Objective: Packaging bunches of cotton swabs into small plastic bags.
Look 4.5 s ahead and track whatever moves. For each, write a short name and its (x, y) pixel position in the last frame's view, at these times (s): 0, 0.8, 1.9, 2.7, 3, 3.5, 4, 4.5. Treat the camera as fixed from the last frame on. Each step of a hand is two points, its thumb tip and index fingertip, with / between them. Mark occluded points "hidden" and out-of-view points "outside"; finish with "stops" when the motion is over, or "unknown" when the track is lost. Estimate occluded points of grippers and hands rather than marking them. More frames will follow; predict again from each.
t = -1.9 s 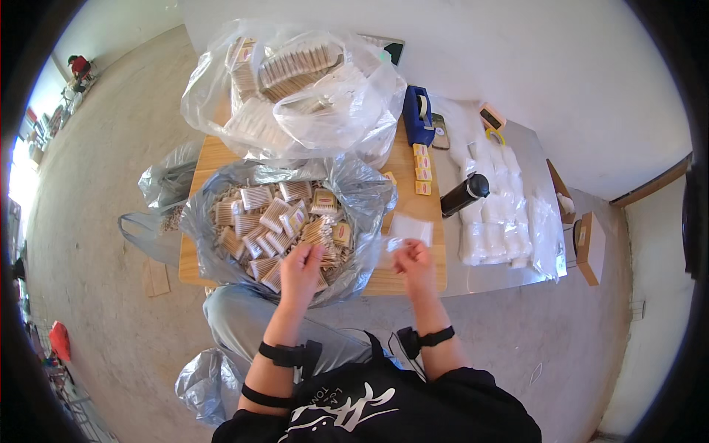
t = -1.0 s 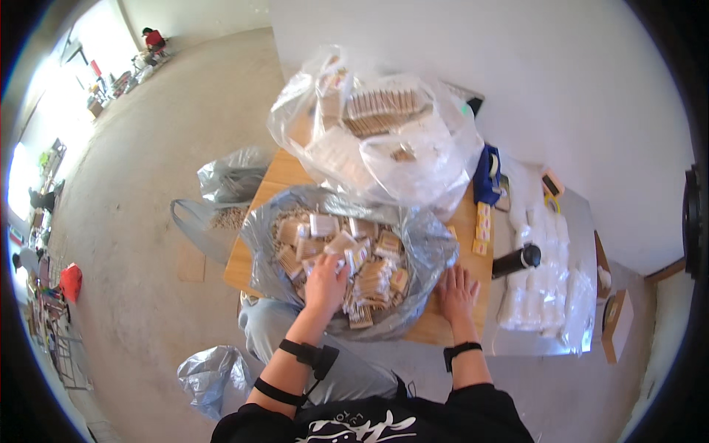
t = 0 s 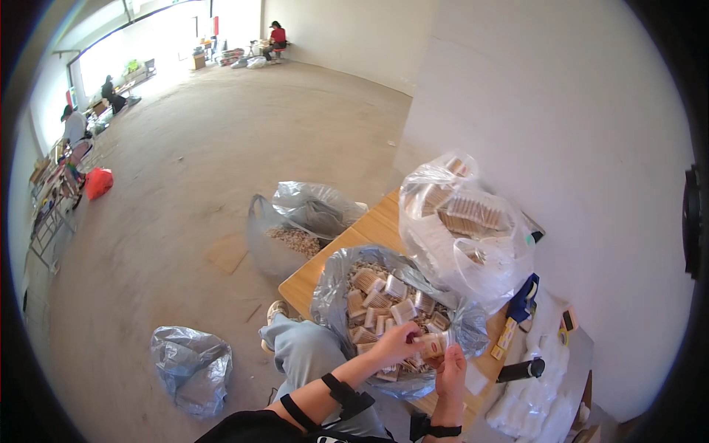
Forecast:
small clear plastic bag: (433, 344) (423, 341) (419, 344) (424, 340) (428, 340) (427, 337) (420, 337) (398, 312)
bunch of cotton swabs: (433, 344) (426, 341) (421, 344) (416, 343) (418, 343) (419, 345) (421, 349) (417, 336)
small yellow label card: (435, 346) hidden hidden hidden hidden (419, 343) (415, 342) hidden
left hand: (424, 346)/(417, 336) (426, 348)/(418, 355) (419, 361)/(414, 358) (412, 349)/(409, 339) (416, 346)/(414, 341) (411, 326)/(405, 327) (405, 322)/(399, 327) (384, 301)/(373, 308)
right hand: (451, 348)/(445, 341) (426, 353)/(427, 348) (428, 355)/(432, 349) (427, 346)/(431, 337) (430, 344)/(429, 340) (442, 339)/(434, 336) (438, 345)/(430, 348) (436, 336)/(436, 337)

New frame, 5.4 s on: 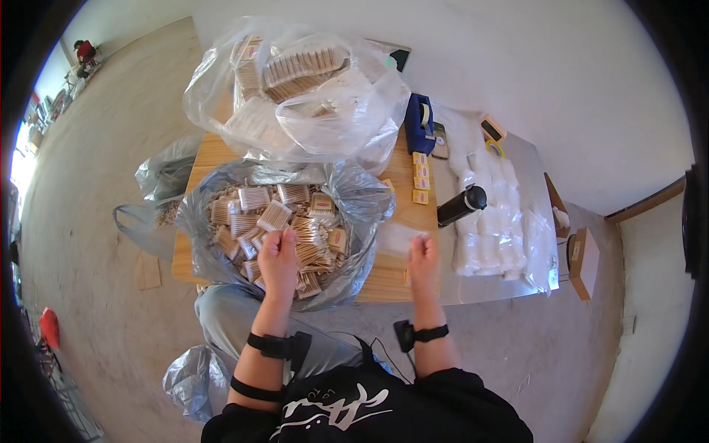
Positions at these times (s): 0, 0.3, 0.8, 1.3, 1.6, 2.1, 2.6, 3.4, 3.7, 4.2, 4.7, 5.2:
small yellow label card: hidden hidden hidden hidden (324, 257) (415, 275) stops
small clear plastic bag: hidden hidden hidden hidden hidden hidden hidden (302, 244) (308, 253) (306, 257) (318, 250) (319, 253)
bunch of cotton swabs: hidden hidden hidden hidden hidden hidden hidden (302, 244) (308, 253) (306, 257) (318, 250) (319, 253)
left hand: (289, 231)/(294, 243) (285, 229)/(290, 239) (293, 253)/(285, 243) (280, 254)/(277, 251) (315, 257)/(308, 256) (300, 258)/(296, 254) (276, 229)/(258, 224) (295, 254)/(288, 243) (310, 254)/(306, 261) (310, 258)/(311, 261) (319, 263)/(313, 262) (314, 273)/(310, 272)
right hand: (414, 239)/(411, 244) (417, 237)/(422, 236) (388, 248)/(396, 227) (397, 240)/(409, 220) (363, 263)/(363, 251) (420, 268)/(424, 269) (422, 276)/(429, 275) (321, 235)/(318, 232) (318, 252)/(317, 249) (316, 267)/(313, 256) (329, 259)/(327, 249) (334, 256)/(332, 245)

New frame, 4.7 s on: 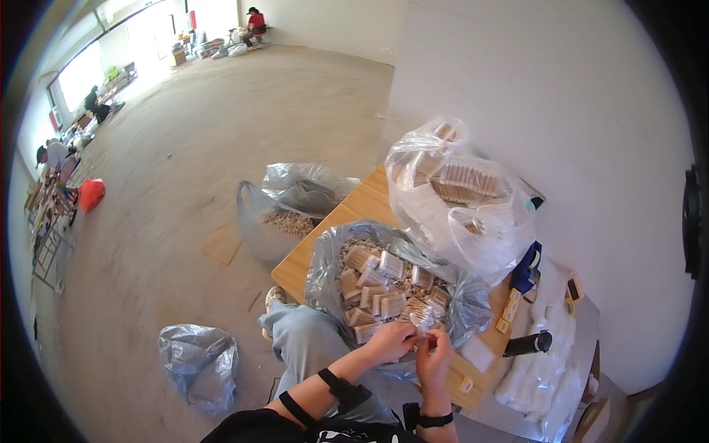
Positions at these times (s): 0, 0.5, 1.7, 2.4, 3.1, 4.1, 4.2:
small clear plastic bag: (422, 330) (421, 333) (415, 325) (412, 323) (410, 333) (406, 328) (406, 328)
bunch of cotton swabs: (422, 330) (421, 333) (415, 325) (414, 325) (412, 333) (408, 328) (408, 328)
left hand: (417, 340)/(412, 336) (411, 345)/(407, 343) (414, 330)/(407, 321) (403, 313)/(397, 314) (404, 314)/(390, 321) (399, 311)/(390, 317) (399, 310)/(389, 317)
right hand: (426, 341)/(430, 333) (428, 340)/(431, 332) (432, 329)/(433, 321) (437, 324)/(433, 320) (433, 329)/(424, 331) (415, 328)/(420, 322) (414, 329)/(419, 322)

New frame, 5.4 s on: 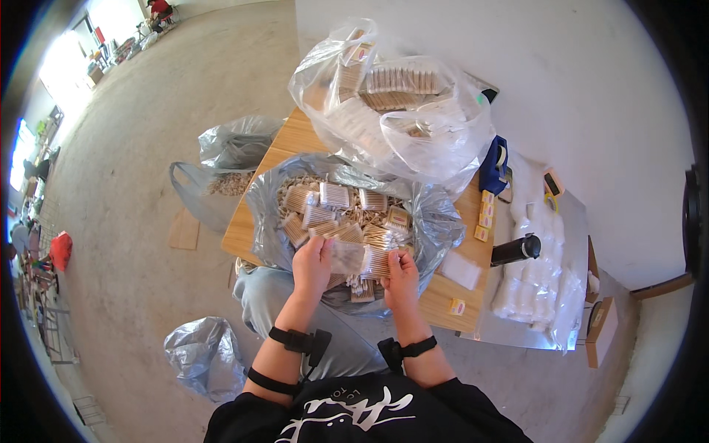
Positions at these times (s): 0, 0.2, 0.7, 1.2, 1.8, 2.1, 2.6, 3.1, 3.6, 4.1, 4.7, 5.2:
small clear plastic bag: (347, 257) (333, 245) (332, 237) (348, 249) (386, 269) (396, 275) (439, 287) (455, 265) (461, 273) stops
bunch of cotton swabs: (376, 261) (376, 255) (374, 238) (405, 260) hidden hidden hidden hidden hidden hidden hidden hidden
small yellow label card: hidden hidden (387, 229) (417, 250) (462, 305) (451, 306) stops
packet of cotton swabs: (335, 281) (335, 281) (335, 281) (335, 281) (335, 281) (335, 281) (335, 281) (333, 277) (332, 274) (343, 254) (374, 266) (371, 259)
left hand: (330, 240)/(320, 251) (315, 233)/(307, 245) (312, 222)/(305, 235) (322, 232)/(314, 246) (361, 247)/(348, 261) (374, 253)/(362, 265) (407, 275)/(396, 280) (344, 245)/(338, 249) (330, 276)/(321, 267) (338, 262)/(329, 253) (376, 266)/(366, 270) (372, 265)/(371, 272)
right hand: (392, 252)/(388, 255) (394, 247)/(390, 251) (386, 248)/(387, 234) (420, 259)/(420, 250) (468, 302)/(469, 306) (454, 307)/(461, 309) (444, 289)/(450, 281) (462, 270)/(475, 262) (436, 268)/(448, 249) (446, 259)/(449, 250) (380, 269)/(381, 267) (380, 275)/(380, 266)

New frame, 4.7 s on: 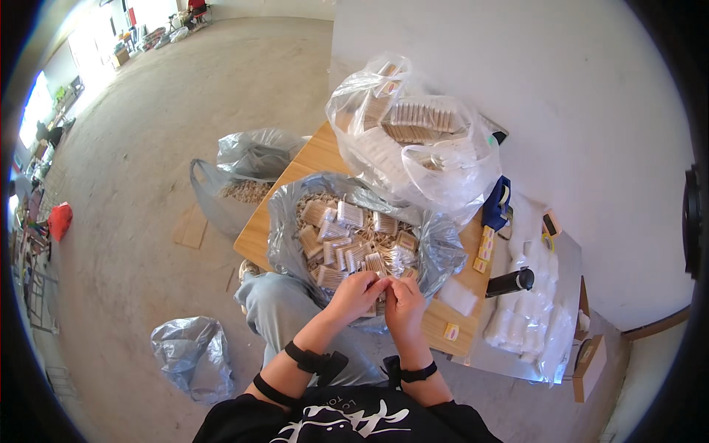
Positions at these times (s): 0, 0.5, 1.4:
right hand: (389, 284)/(390, 282) (388, 290)/(389, 281) (407, 279)/(410, 274)

